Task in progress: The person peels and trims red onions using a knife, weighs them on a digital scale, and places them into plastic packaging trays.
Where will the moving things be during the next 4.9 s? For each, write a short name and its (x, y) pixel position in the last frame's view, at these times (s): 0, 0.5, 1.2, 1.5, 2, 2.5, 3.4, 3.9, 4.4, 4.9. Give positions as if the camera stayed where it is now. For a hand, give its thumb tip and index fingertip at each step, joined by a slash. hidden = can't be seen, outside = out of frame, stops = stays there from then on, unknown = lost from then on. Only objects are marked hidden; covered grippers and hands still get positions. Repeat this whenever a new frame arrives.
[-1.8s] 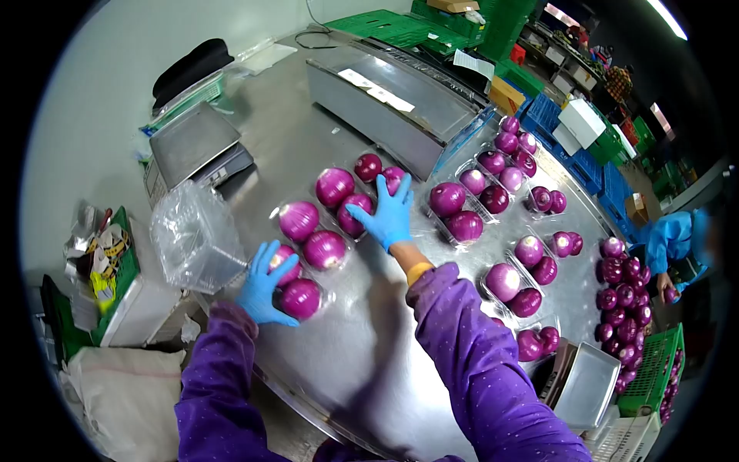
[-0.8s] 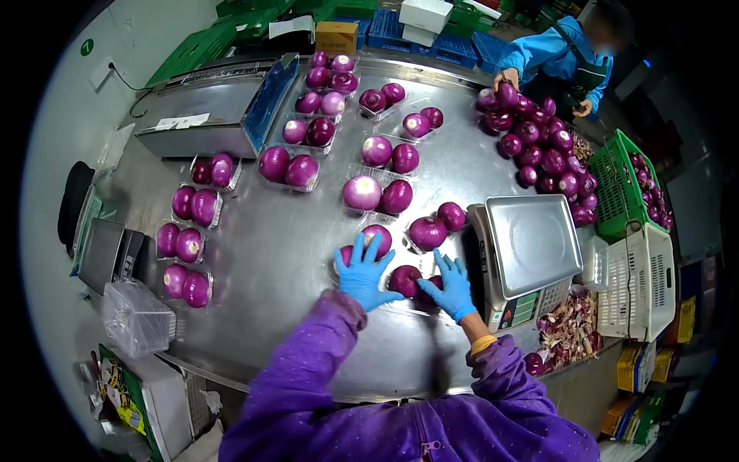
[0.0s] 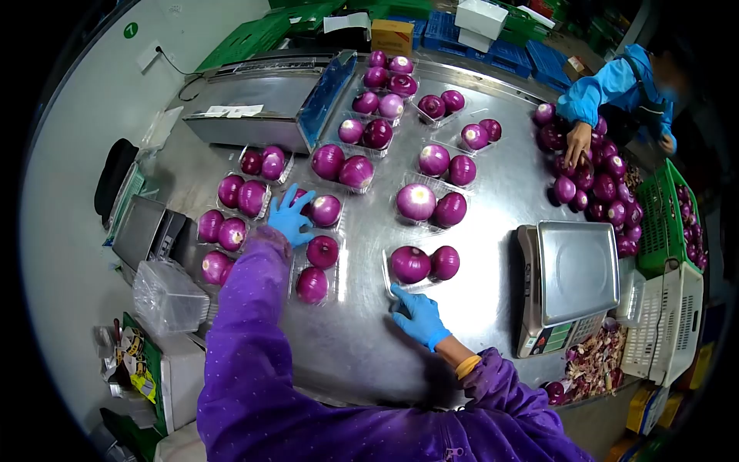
clear tray with two dark red onions: (316, 269) (294, 273) (289, 246) stops
clear tray with a large and a small onion: (423, 264) (398, 279) (319, 321) (273, 297) (285, 302) stops
large red onion: hidden hidden hidden hidden (671, 301) (671, 301) (671, 301) (667, 297) (705, 323) (641, 361)
knife with wooden handle: hidden hidden hidden hidden (631, 385) (619, 372) hidden hidden hidden (675, 364)
left hand: (308, 241)/(308, 228) (271, 276)/(262, 247) (250, 288)/(224, 270) (227, 294)/(213, 298) (252, 286)/(235, 275) (604, 340)/(608, 329) (692, 326)/(692, 313) (672, 303)/(668, 286) (707, 334)/(708, 307) (650, 373)/(644, 341)
right hand: (394, 316)/(395, 286) (420, 319)/(418, 311) (350, 313)/(340, 307) (306, 294)/(300, 280) (554, 368)/(550, 363) (604, 381)/(606, 375) (615, 391)/(613, 384) (615, 392)/(610, 389) (608, 394)/(605, 393) (643, 372)/(645, 367)

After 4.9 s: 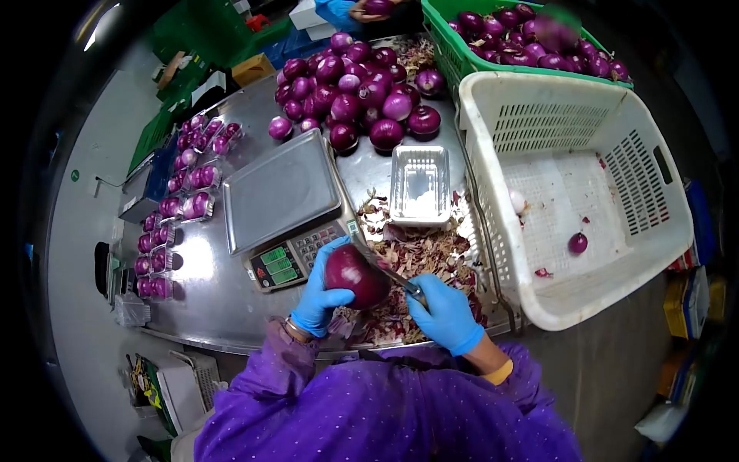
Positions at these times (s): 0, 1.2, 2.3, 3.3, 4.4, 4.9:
large red onion: (357, 276) (370, 301) (367, 303) (399, 287) (389, 274) (275, 215)
knife with wooden handle: (390, 273) (406, 274) (409, 302) (425, 264) (376, 231) (290, 231)
clear plastic tray: (419, 185) (419, 185) (419, 185) (419, 185) (269, 189) (216, 202)
left hand: (353, 297)/(345, 240) (335, 279)/(389, 293) (362, 321)/(352, 271) (408, 321)/(386, 254) (289, 223)/(282, 208) (274, 230)/(260, 188)
right hand: (409, 298)/(415, 287) (408, 313)/(410, 287) (420, 309)/(425, 301) (432, 286)/(410, 292) (409, 261)/(391, 260) (331, 212)/(334, 209)

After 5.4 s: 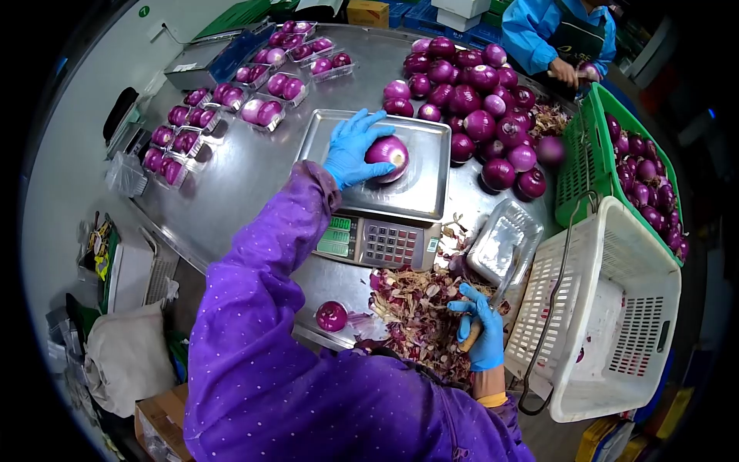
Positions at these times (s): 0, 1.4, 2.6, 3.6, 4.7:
large red onion: (386, 158) (383, 150) (226, 207) (232, 172) (232, 172)
knife with wooden handle: (485, 314) (482, 330) (453, 325) (436, 314) hidden
clear plastic tray: (387, 173) (389, 171) (233, 221) (241, 181) (241, 181)
clear plastic tray: (505, 243) (505, 243) (505, 243) (505, 243) (532, 257)
left hand: (391, 170)/(388, 127) (408, 177)/(388, 123) (236, 205)/(216, 189) (298, 290)/(295, 266) (509, 285)/(512, 281)
right hand: (483, 299)/(465, 289) (474, 326)/(456, 318) (444, 322)/(428, 317) (422, 320)/(411, 315) (468, 367)/(466, 358)

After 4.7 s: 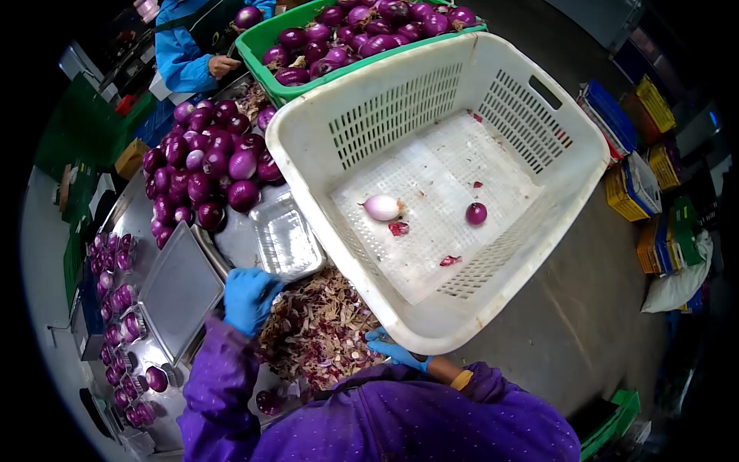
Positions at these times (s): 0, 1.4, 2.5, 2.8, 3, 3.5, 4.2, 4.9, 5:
knife with wooden handle: hidden hidden (287, 322) (358, 336) (334, 329) (298, 299) (364, 339) (358, 342) (357, 341)
pale pink oval onion: (382, 208) (426, 189) (270, 338) (269, 348) (266, 347) (276, 351) (269, 347) (165, 305) (173, 299)
clear plastic tray: (281, 240) (182, 296) stops
left hand: (279, 286)/(275, 283) (420, 206)/(419, 184) (292, 346)/(267, 320) (290, 354)/(265, 324) (289, 360)/(257, 318) (290, 365)/(265, 329) (284, 366)/(256, 326) (169, 305)/(155, 298) (178, 300)/(163, 291)
right hand: (370, 347)/(369, 338) (394, 321)/(391, 317) (306, 336)/(307, 327) (342, 331)/(345, 328) (323, 336)/(318, 327) (289, 338)/(289, 321) (351, 344)/(351, 338) (349, 348)/(347, 344) (348, 347)/(347, 343)

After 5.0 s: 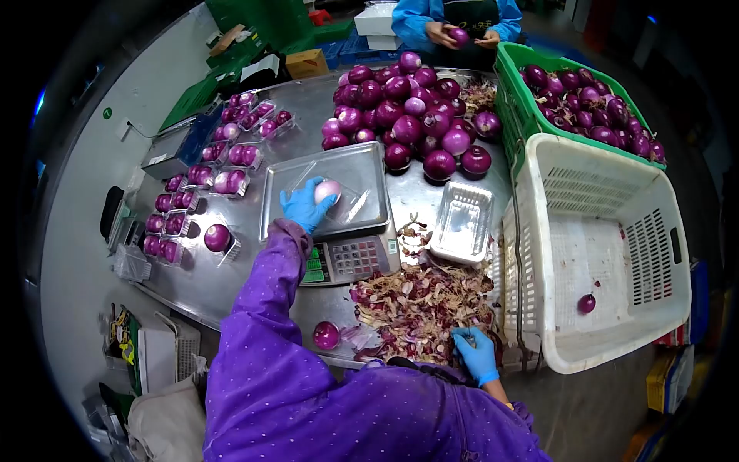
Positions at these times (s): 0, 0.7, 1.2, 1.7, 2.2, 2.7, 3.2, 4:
knife with wooden handle: (465, 337) (458, 335) (461, 333) (465, 331) (446, 308) (422, 288) (414, 307) (384, 260)
small red onion: (326, 335) (326, 335) (325, 334) (325, 333) (368, 292) (405, 294) (324, 241) (308, 175)
left hand: (336, 198)/(321, 180) (591, 234)/(601, 212) (616, 294)/(635, 271) (339, 344)/(317, 320) (361, 293)/(364, 276) (404, 302)/(395, 277) (336, 258)/(305, 220) (311, 177)/(307, 159)
right hand: (455, 337)/(454, 333) (442, 336)/(445, 330) (470, 349)/(470, 342) (454, 337)/(453, 334) (437, 311)/(436, 301) (431, 309)/(432, 298) (433, 314)/(442, 300) (403, 111)/(416, 97)

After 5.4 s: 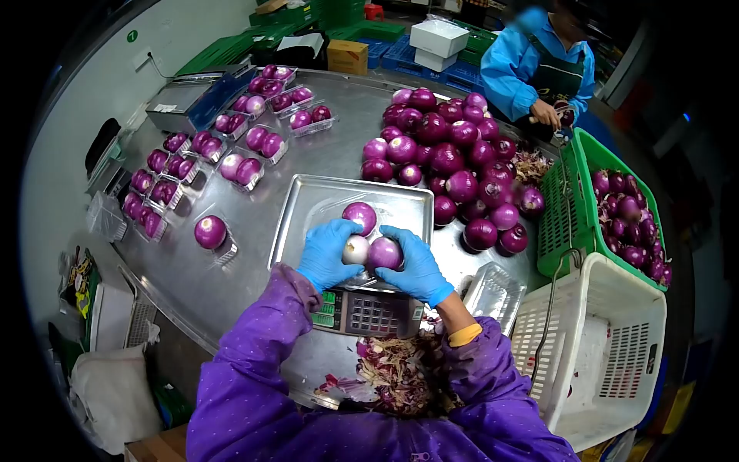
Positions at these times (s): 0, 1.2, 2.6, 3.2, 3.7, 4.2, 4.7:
pale pink oval onion: (354, 251) (350, 249) (345, 244) (248, 297) (195, 305) (185, 256) (185, 256)
small red onion: (359, 218) (359, 218) (359, 218) (253, 262) (190, 283) (185, 236) (185, 236)
light purple peeled onion: (385, 254) (383, 247) (380, 242) (279, 295) (209, 293) (200, 245) (200, 245)
clear plastic tray: (367, 246) (367, 246) (367, 246) (264, 288) (204, 296) (193, 250) (193, 250)
left hand: (358, 265)/(357, 233) (356, 264)/(356, 226) (286, 212)/(299, 205) (233, 290)/(224, 266) (185, 301)/(177, 299) (169, 266)/(171, 266) (329, 330)/(330, 309)
right hand: (379, 271)/(384, 232) (382, 241)/(383, 223) (408, 216)/(407, 217) (283, 282)/(283, 261) (284, 325)/(282, 314) (336, 353)/(331, 346) (444, 395)/(437, 391)

